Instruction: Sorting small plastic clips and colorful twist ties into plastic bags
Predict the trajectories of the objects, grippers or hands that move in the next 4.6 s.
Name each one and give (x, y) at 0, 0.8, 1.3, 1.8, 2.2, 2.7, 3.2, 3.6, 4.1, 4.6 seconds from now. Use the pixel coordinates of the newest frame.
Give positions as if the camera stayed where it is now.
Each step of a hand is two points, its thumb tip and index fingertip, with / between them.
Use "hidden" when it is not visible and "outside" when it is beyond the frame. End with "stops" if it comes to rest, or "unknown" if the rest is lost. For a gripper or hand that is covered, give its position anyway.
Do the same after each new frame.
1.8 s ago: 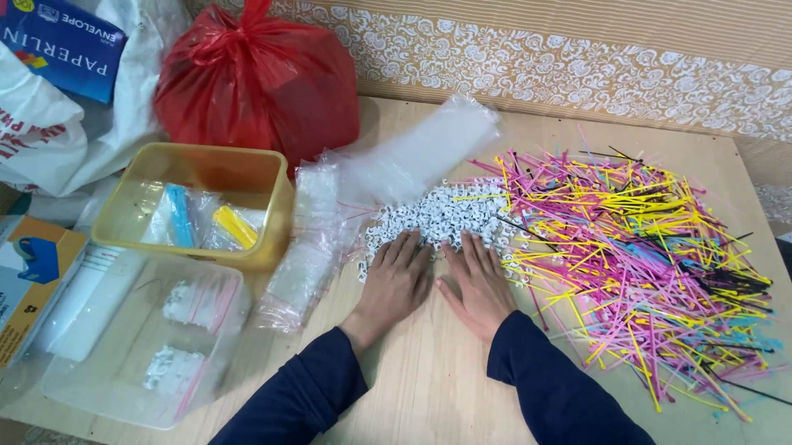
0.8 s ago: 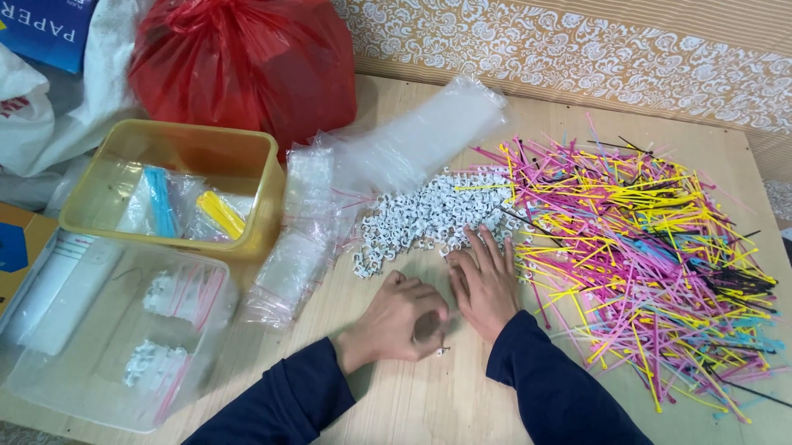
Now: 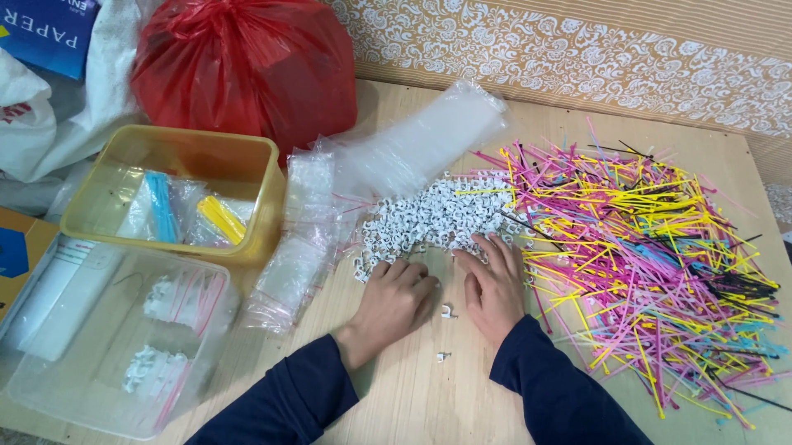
left hand: (431, 291)/(433, 284) (413, 264)/(416, 257) (438, 301)/(435, 296) (410, 271)/(413, 257) (413, 275)/(418, 267) (431, 307)/(436, 295) (399, 261)/(401, 259) (398, 264)/(405, 256) (435, 298)/(438, 283) (400, 264)/(403, 255)
right hand: (473, 272)/(456, 255) (458, 290)/(441, 294) (463, 270)/(456, 254) (450, 282)/(450, 279) (442, 283)/(446, 269) (455, 267)/(452, 255) (450, 292)/(442, 294) (451, 266)/(444, 259) (449, 264)/(444, 250) (443, 280)/(443, 275)

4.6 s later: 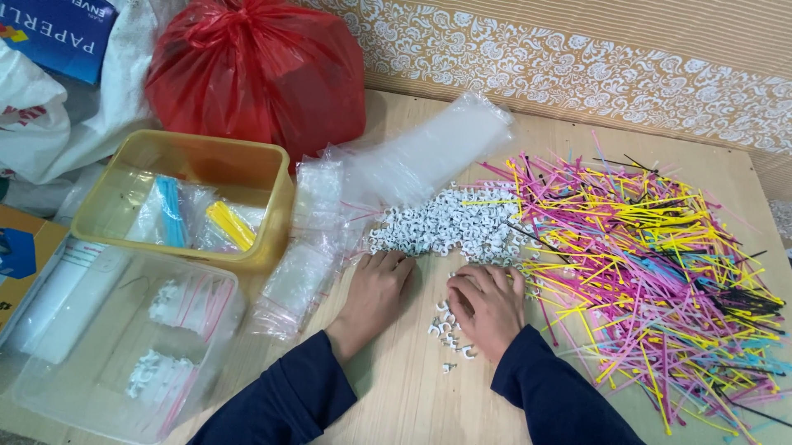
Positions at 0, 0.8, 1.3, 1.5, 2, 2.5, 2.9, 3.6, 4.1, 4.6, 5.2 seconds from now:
left hand: (408, 273)/(411, 264) (436, 295)/(443, 284) (440, 303)/(443, 296) (444, 318)/(450, 313) (433, 280)/(437, 257) (428, 273)/(428, 263) (426, 269)/(426, 263) (448, 300)/(448, 275) (440, 281)/(441, 272) (444, 286)/(447, 279) (451, 321)/(453, 318)
right hand: (451, 290)/(451, 285) (462, 307)/(451, 311) (475, 283)/(469, 273) (470, 278)/(469, 261) (471, 284)/(457, 270) (462, 285)/(463, 279) (457, 309)/(449, 308) (465, 277)/(463, 269) (452, 310)/(449, 306) (465, 285)/(465, 281) (461, 295)/(452, 291)

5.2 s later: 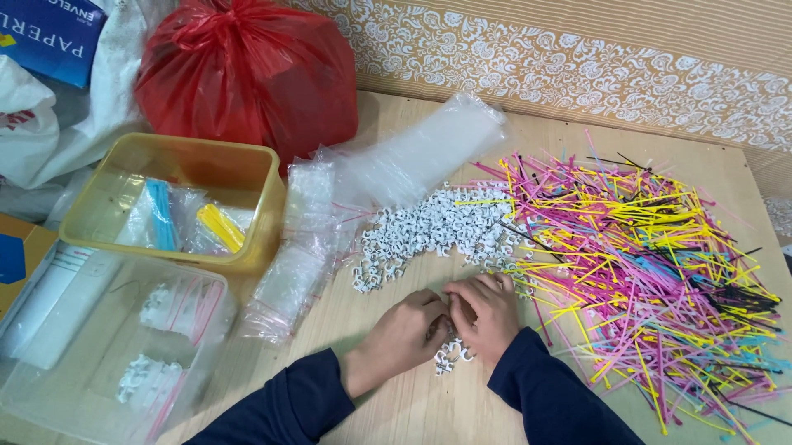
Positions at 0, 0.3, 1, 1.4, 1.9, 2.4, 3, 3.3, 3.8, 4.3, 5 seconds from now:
small clear zip bag: hidden hidden (289, 281) (293, 282) (304, 280) (403, 303) (423, 301) (406, 299) (465, 306) (415, 349) (399, 317)
left hand: (444, 322)/(446, 319) (414, 302)/(416, 296) (283, 317)/(274, 289) (290, 317)/(283, 301) (305, 326)/(287, 305) (399, 349)/(379, 300) (422, 314)/(423, 322) (425, 317)/(416, 325) (417, 325)/(434, 301) (433, 319)/(458, 328) (408, 284)/(436, 285)
right hand: (454, 296)/(445, 292) (430, 306)/(425, 288) (307, 295)/(302, 267) (318, 278)/(314, 272) (326, 270)/(328, 274) (432, 279)/(433, 279) (453, 317)/(449, 288) (452, 315)/(446, 309) (481, 289)/(485, 266) (446, 325)/(444, 308) (462, 319)/(455, 288)

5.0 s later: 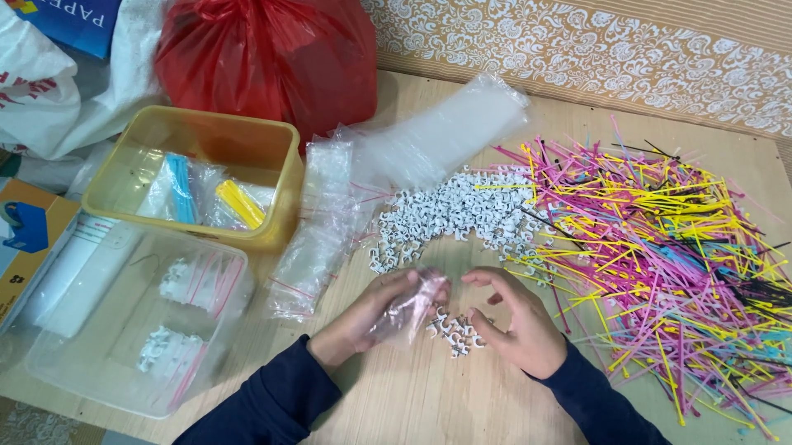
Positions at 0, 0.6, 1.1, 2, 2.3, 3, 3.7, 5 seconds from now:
small clear zip bag: (406, 309) (397, 299) (397, 301) (417, 336) (422, 337) (390, 291) (402, 307) (418, 339)
small bunch of white plastic clips: (457, 333) (447, 335) (455, 321) (457, 318) (441, 330) (451, 322) (454, 330) (436, 332)
left hand: (416, 276)/(445, 278) (403, 257)/(434, 266) (402, 260)/(432, 267) (437, 320)/(460, 313) (439, 323)/(459, 316) (379, 248)/(420, 251) (405, 271)/(437, 273) (436, 324)/(456, 319)
right hand: (471, 313)/(464, 282) (464, 341)/(430, 305) (466, 320)/(451, 309) (473, 324)/(449, 306) (459, 322)/(451, 306) (434, 255)/(438, 246) (460, 342)/(447, 334) (455, 318)/(451, 311)

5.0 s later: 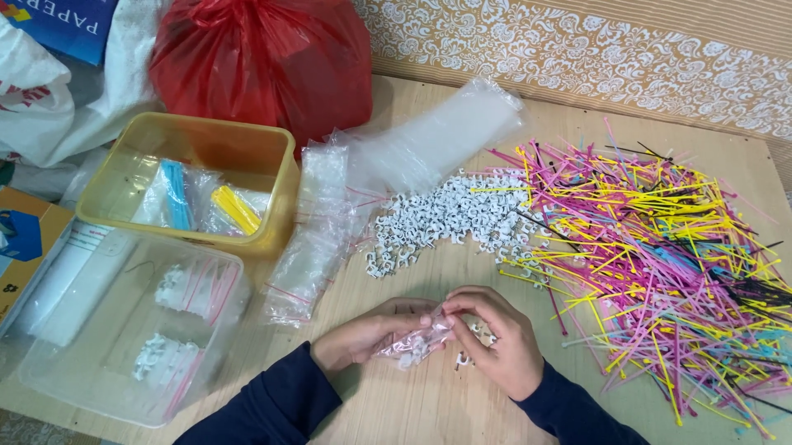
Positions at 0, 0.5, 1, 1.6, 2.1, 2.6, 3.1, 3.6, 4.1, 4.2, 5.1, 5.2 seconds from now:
small clear zip bag: (416, 339) (398, 303) (400, 306) (407, 312) (416, 347) (413, 326) (398, 307) (399, 308) (423, 344) (423, 344) (404, 304) (400, 296)
small bunch of white plastic clips: (433, 331) (407, 320) (407, 321) (409, 330) (424, 348) (412, 337) (406, 318) (407, 321) (430, 342) (428, 344) (414, 311) (410, 300)
left hand: (433, 323)/(453, 319) (391, 266)/(429, 263) (394, 267)/(430, 268) (406, 277)/(440, 282) (442, 328)/(452, 336) (411, 309)/(448, 297) (393, 269)/(427, 266) (396, 272)/(430, 270) (436, 331)/(461, 315) (438, 337)/(458, 317) (390, 271)/(426, 268) (381, 261)/(418, 255)
right hand: (452, 316)/(447, 309) (482, 367)/(466, 323) (463, 352)/(449, 335) (474, 324)/(481, 312) (457, 344)/(443, 323) (513, 347)/(480, 312) (452, 372)/(414, 338) (463, 344)/(448, 343) (472, 329)/(468, 317) (460, 333)/(454, 324) (476, 349)/(463, 318) (480, 359)/(459, 338)

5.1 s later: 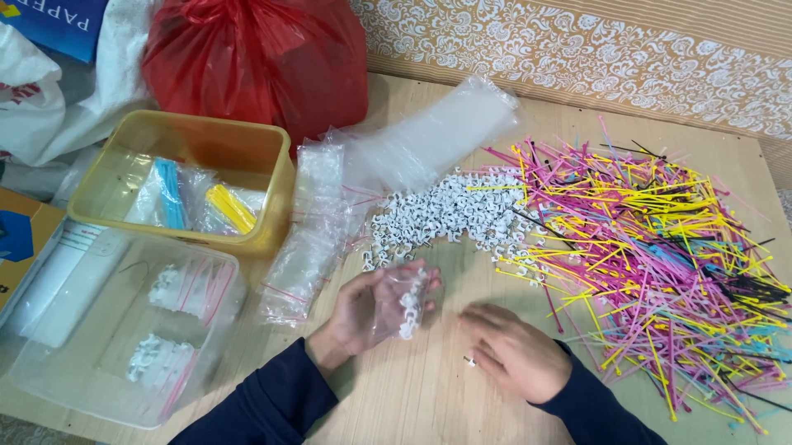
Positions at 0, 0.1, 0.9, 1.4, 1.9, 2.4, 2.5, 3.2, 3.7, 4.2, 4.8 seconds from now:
small clear zip bag: (400, 303) (395, 294) (427, 335) (429, 322) (457, 297) (447, 287) (450, 294) (452, 285) (448, 290) (455, 298) (450, 302)
small bunch of white plastic clips: (410, 309) (405, 298) (429, 341) (431, 333) (455, 298) (445, 315) (444, 313) (446, 310) (445, 308) (449, 314) (453, 317)
left hand: (386, 269)/(422, 267) (376, 260)/(414, 254) (426, 327)/(463, 313) (405, 304)/(448, 294) (403, 283)/(434, 270) (437, 319)/(443, 292) (440, 322)/(442, 298) (440, 316)/(442, 302) (440, 316)/(441, 295) (443, 324)/(442, 297) (441, 320)/(443, 312)
right hand: (472, 347)/(459, 316) (476, 357)/(454, 336) (482, 323)/(478, 323) (471, 321)/(472, 301) (463, 313)/(463, 290) (455, 316)/(449, 305) (458, 319)/(454, 307) (452, 320)/(448, 310) (452, 315)/(446, 318) (449, 327)/(444, 308) (449, 329)/(449, 318)

